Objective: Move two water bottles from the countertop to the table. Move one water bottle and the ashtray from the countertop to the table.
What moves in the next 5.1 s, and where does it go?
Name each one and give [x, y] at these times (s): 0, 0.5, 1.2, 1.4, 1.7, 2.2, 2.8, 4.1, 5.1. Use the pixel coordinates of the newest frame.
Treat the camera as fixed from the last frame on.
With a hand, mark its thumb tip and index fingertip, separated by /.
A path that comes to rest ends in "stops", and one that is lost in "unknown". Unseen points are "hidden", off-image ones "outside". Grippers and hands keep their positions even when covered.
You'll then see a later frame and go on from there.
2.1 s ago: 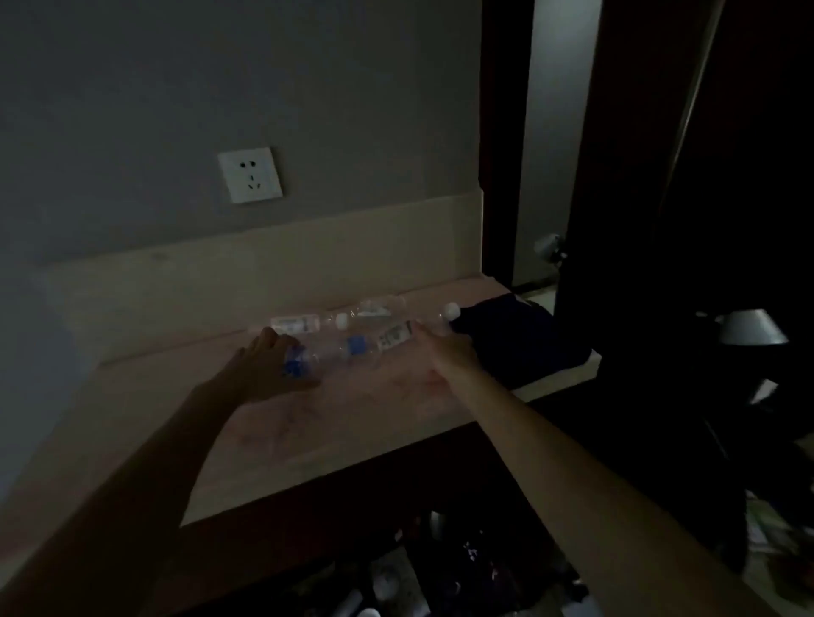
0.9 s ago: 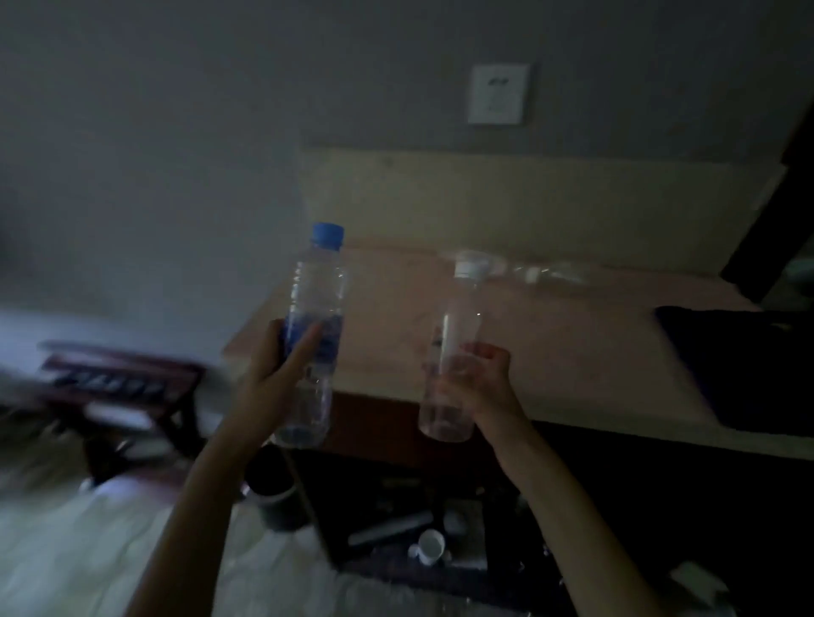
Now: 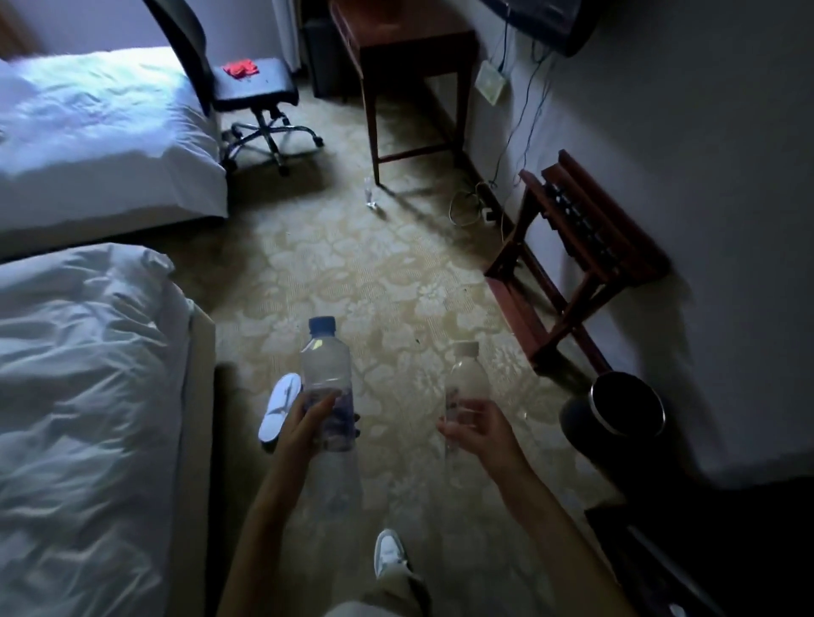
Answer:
clear water bottle with blue cap: [329, 413] [307, 237] [249, 94] [240, 43] [260, 34] outside outside outside hidden
clear water bottle with white cap: [467, 407] [393, 225] [314, 95] [301, 48] [309, 44] [332, 2] [377, 6] [387, 7] hidden
left hand: [339, 397]/[342, 397] [310, 212]/[314, 236] [248, 80]/[253, 99] [241, 29]/[245, 47] [262, 22]/[265, 38] outside outside [356, 13]/[357, 17] [344, 102]/[344, 101]
right hand: [435, 429]/[455, 408] [374, 216]/[383, 234] [300, 86]/[313, 103] [288, 39]/[298, 54] [297, 38]/[308, 48] outside/[333, 5] [368, 6]/[382, 6] [362, 48]/[366, 52] [277, 123]/[277, 118]

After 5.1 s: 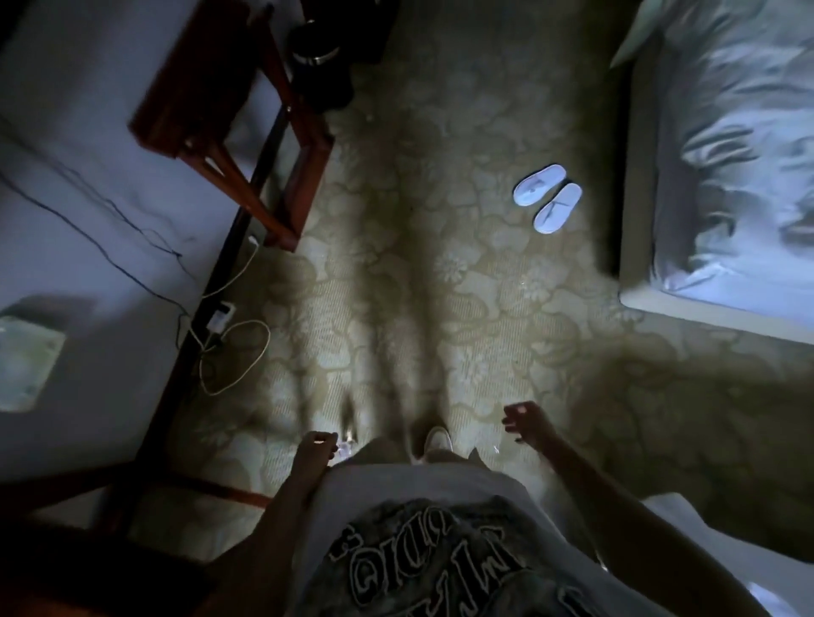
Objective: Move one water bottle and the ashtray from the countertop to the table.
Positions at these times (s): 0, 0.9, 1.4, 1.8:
left hand: [337, 439]/[336, 444] [423, 76]/[423, 90] unknown
right hand: [509, 419]/[507, 421] [538, 186]/[533, 184] outside outside

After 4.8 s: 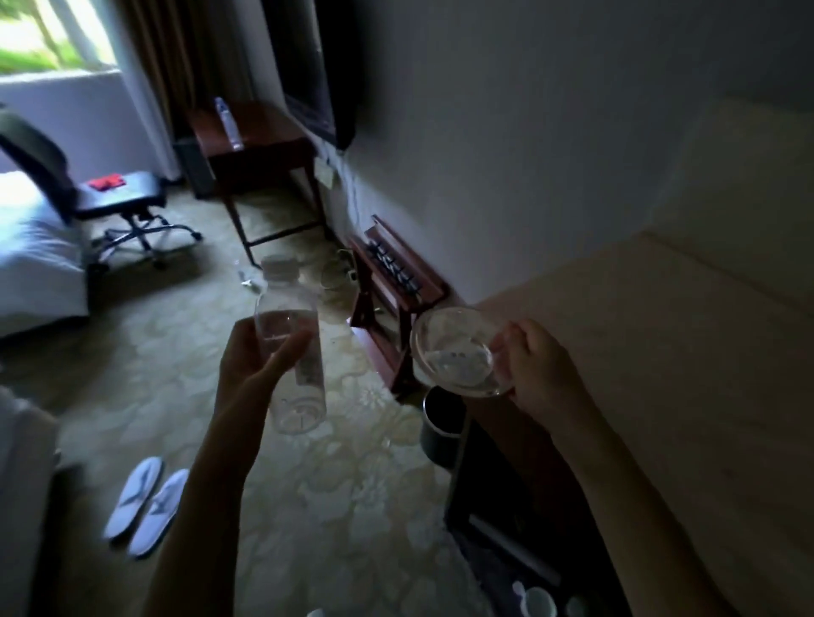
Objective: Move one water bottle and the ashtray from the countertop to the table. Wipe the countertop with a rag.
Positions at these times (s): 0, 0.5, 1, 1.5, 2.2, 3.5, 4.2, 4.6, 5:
clear water bottle with white cap: [290, 346] [37, 313] [90, 218] [76, 185] [104, 132] [212, 123] stops
round glass ashtray: [463, 351] [204, 304] [187, 226] [159, 195] [159, 145] [221, 144] stops
left hand: [304, 336]/[297, 322] [38, 290]/[50, 301] [95, 199]/[91, 212] [81, 171]/[76, 180] [109, 127]/[104, 128] [210, 126]/[213, 119] [207, 137]/[210, 139] [188, 151]/[192, 154] [176, 171]/[179, 175]
right hand: [509, 322]/[491, 344] [233, 282]/[217, 297] [202, 211]/[194, 219] [172, 182]/[165, 189] [168, 136]/[165, 143] [225, 142]/[223, 147] [218, 151]/[216, 153] [172, 175]/[170, 179] [122, 198]/[120, 191]

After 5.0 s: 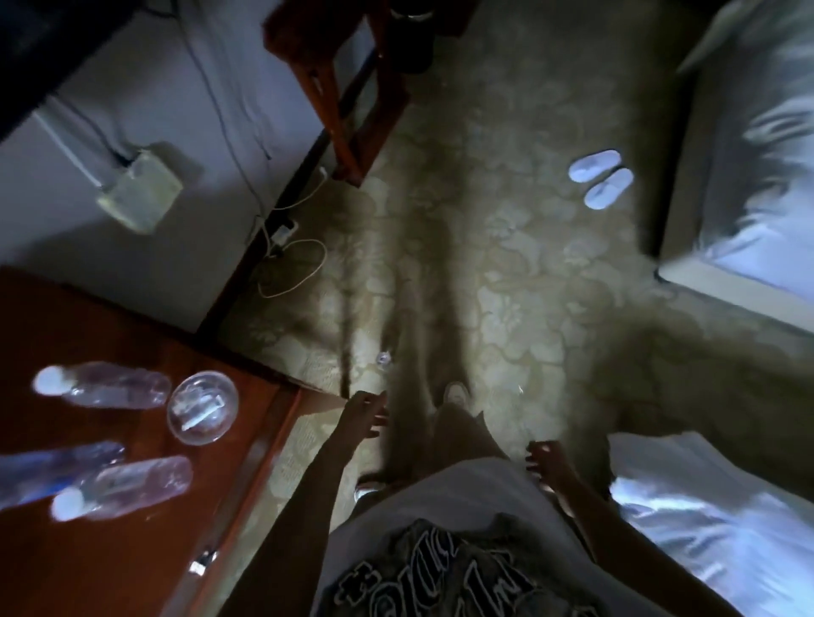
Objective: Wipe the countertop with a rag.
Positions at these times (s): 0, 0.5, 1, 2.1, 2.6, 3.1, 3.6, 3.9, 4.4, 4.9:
left hand: [389, 394]/[386, 404] [415, 312]/[407, 332] [466, 188]/[467, 193] unknown
right hand: [533, 452]/[533, 459] [588, 318]/[588, 322] [621, 225]/[618, 228] outside outside outside outside outside outside outside

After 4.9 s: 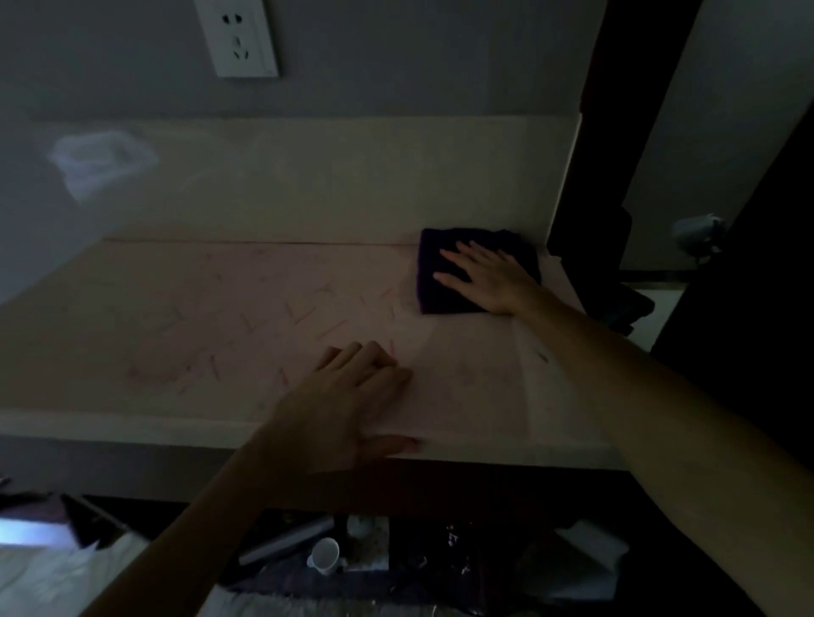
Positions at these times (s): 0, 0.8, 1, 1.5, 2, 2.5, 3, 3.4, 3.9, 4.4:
dark purple rag: [474, 270] [414, 293] [401, 271] [359, 383] [339, 268] [285, 382] [286, 267] [251, 312] [201, 362] [232, 277]
left hand: [416, 443]/[407, 374] [289, 425]/[291, 372] [284, 429]/[295, 371] [235, 429]/[233, 373] [209, 428]/[225, 367] [209, 428]/[215, 364] [154, 427]/[155, 354] [151, 429]/[149, 349] [67, 419]/[99, 358] [59, 424]/[100, 358]
right hand: [439, 278]/[446, 253] [371, 300]/[380, 270] [360, 274]/[371, 249] [308, 409]/[318, 350] [301, 278]/[314, 252] [243, 411]/[248, 355] [249, 280]/[260, 256] [203, 329]/[222, 293] [148, 374]/[183, 324] [184, 286]/[220, 260]

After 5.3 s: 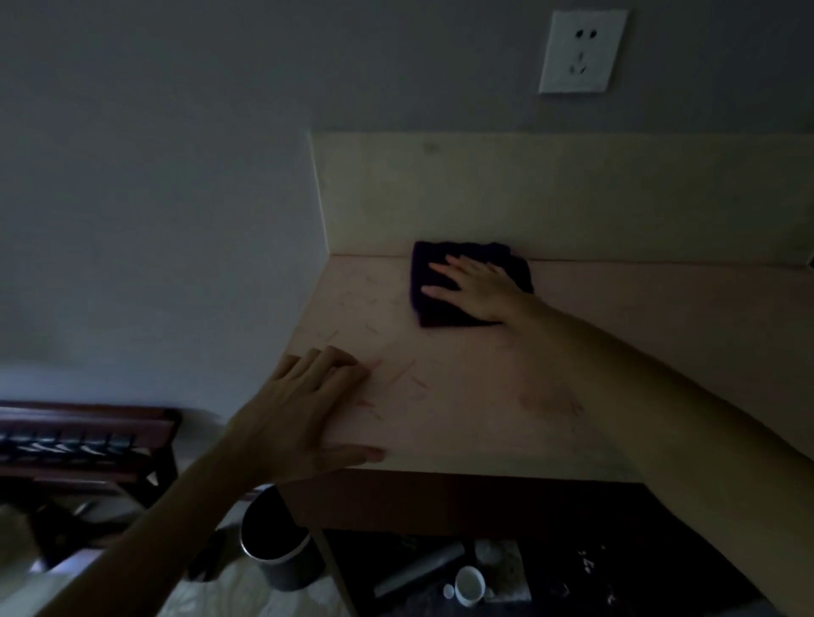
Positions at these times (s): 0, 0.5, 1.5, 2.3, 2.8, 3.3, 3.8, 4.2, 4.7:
dark purple rag: [468, 284] [464, 360] [397, 304] [345, 279] [325, 403] [351, 301] [388, 277] [545, 285] outside
left hand: [376, 452]/[364, 371] [376, 463]/[354, 373] [344, 458]/[319, 381] [216, 430]/[216, 399] [220, 378]/[232, 360] [363, 461]/[357, 414] [572, 456]/[541, 388] [650, 459]/[612, 390] [635, 459]/[606, 388]
right hand: [427, 292]/[435, 268] [416, 375]/[415, 330] [349, 310]/[366, 284] [300, 287]/[317, 266] [258, 431]/[268, 367] [314, 308]/[319, 281] [362, 291]/[354, 261] [534, 297]/[508, 268] [809, 295]/[766, 273]

